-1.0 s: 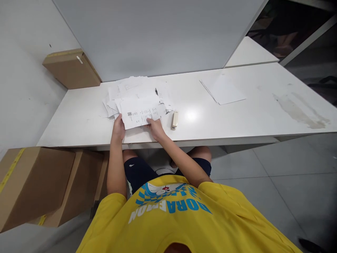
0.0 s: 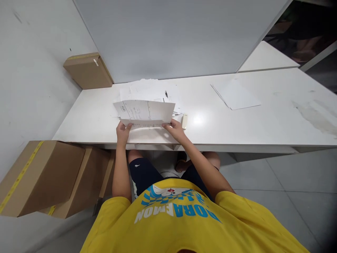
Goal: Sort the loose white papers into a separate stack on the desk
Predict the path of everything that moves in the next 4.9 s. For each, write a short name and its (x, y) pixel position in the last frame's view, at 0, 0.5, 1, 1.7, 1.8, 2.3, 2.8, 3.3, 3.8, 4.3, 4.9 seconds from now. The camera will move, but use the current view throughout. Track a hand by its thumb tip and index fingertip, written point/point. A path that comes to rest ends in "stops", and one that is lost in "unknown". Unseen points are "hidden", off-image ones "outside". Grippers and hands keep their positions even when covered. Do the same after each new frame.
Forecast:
white printed sheets with QR code: (145, 112) (145, 123) (171, 136) (214, 146) (215, 145) (215, 143) (214, 140) (214, 139) (214, 138) (212, 135) (212, 135)
left hand: (131, 123)/(129, 120) (130, 124)/(126, 119) (149, 133)/(149, 130) (190, 122)/(191, 116) (190, 123)/(191, 116) (191, 122)/(191, 116) (191, 122)/(190, 115) (191, 122)/(190, 115) (191, 122)/(191, 115) (191, 122)/(191, 116) (190, 124)/(189, 119)
right hand: (163, 124)/(161, 121) (164, 124)/(162, 121) (189, 140)/(188, 140) (227, 152)/(224, 150) (228, 151)/(227, 150) (228, 148)/(227, 147) (228, 145)/(227, 144) (230, 143)/(229, 142) (229, 142)/(229, 142) (228, 140)/(229, 140) (228, 142)/(229, 143)

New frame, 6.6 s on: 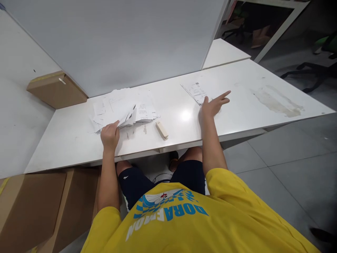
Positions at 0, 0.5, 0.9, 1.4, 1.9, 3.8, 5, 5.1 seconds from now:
white sheets with black edge marks: (126, 117) (151, 125) (165, 134) (176, 138) (173, 136) (144, 149) (183, 141) (183, 141)
left hand: (116, 126)/(119, 122) (136, 137)/(138, 132) (129, 128)/(128, 118) (125, 119)/(126, 122) (189, 154)/(186, 154) (123, 151)/(124, 148) (163, 125)/(168, 124) (164, 126)/(168, 126)
right hand: (207, 96)/(230, 90) (167, 118)/(146, 122) (172, 134)/(172, 130) (187, 141)/(188, 137) (189, 142)/(185, 144) unknown

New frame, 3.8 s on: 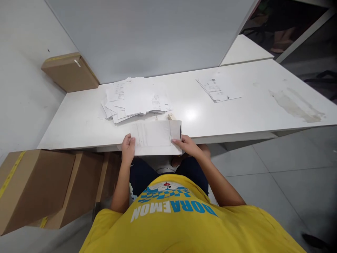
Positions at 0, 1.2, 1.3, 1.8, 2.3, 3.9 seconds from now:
white sheets with black edge marks: (155, 137) (195, 133) (195, 134) (228, 115) (222, 85) (219, 89)
white printed form sheets: hidden hidden hidden hidden (137, 96) (151, 104)
left hand: (135, 137)/(134, 135) (176, 116)/(180, 116) (176, 117)/(179, 118) (175, 114)/(178, 115) (172, 114)/(175, 115) (137, 99)/(139, 102)

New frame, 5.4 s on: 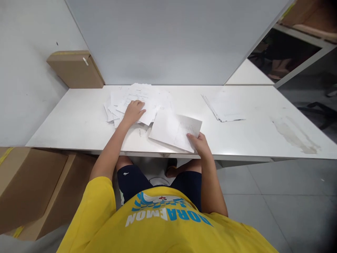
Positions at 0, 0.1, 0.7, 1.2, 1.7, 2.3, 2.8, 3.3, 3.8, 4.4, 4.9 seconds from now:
white printed form sheets: (175, 130) (174, 132) (178, 137) (178, 140) (146, 136) (145, 142) (154, 139) (218, 136) (206, 131) (200, 155) (202, 151)
left hand: (145, 111)/(146, 103) (148, 113)/(146, 104) (166, 124)/(167, 110) (172, 142)/(161, 126) (119, 138)/(115, 129) (122, 135)/(125, 133) (129, 136)/(132, 137) (176, 133)/(177, 125) (177, 134)/(177, 127) (176, 130)/(177, 122) (176, 130)/(178, 122)
right hand: (187, 133)/(187, 132) (186, 135)/(185, 134) (186, 139)/(183, 137) (187, 149)/(182, 146) (164, 141)/(158, 138) (163, 146)/(163, 139) (173, 145)/(171, 145) (233, 142)/(232, 140) (222, 136)/(221, 134) (214, 154)/(214, 155) (215, 152)/(214, 152)

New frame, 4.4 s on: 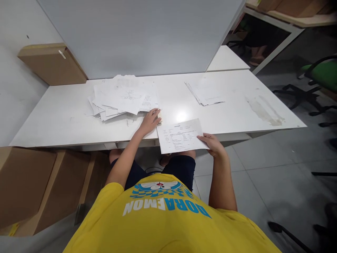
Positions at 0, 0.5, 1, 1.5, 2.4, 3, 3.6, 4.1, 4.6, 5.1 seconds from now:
white printed form sheets: (181, 136) (183, 133) (182, 130) (228, 101) (202, 92) stops
white sheets with paragraph text: hidden hidden hidden hidden (126, 98) (129, 109) (125, 107) (129, 123) (134, 147) (212, 125)
left hand: (160, 118)/(161, 110) (160, 118)/(162, 111) (161, 120)/(163, 111) (160, 116)/(160, 109) (148, 115)/(149, 108) (126, 119)/(130, 110) (124, 114)/(129, 108) unknown
right hand: (196, 136)/(196, 137) (196, 134)/(196, 134) (195, 132)/(195, 133) (235, 118)/(240, 122) (215, 111)/(225, 106) (177, 125)/(173, 123) (164, 131)/(160, 131) (150, 132)/(146, 131) (146, 141)/(144, 138) (189, 135)/(187, 131)

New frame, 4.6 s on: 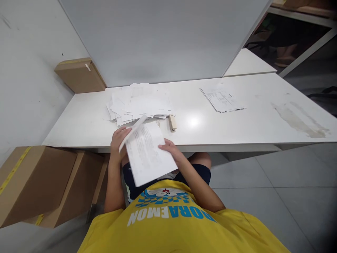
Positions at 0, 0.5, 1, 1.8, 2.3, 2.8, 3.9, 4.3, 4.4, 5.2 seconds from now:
white sheets with paragraph text: (149, 153) (234, 135) (157, 139) (148, 146) (143, 129) (141, 128) (196, 138) (196, 137) (197, 137) (225, 96)
right hand: (160, 147)/(158, 143) (206, 144)/(203, 139) (151, 149)/(152, 149) (168, 151)/(165, 149) (160, 128)/(159, 126) (158, 131)/(158, 130) (212, 140)/(211, 138) (211, 138)/(210, 137) (215, 140)/(214, 138) (226, 106)/(237, 100)

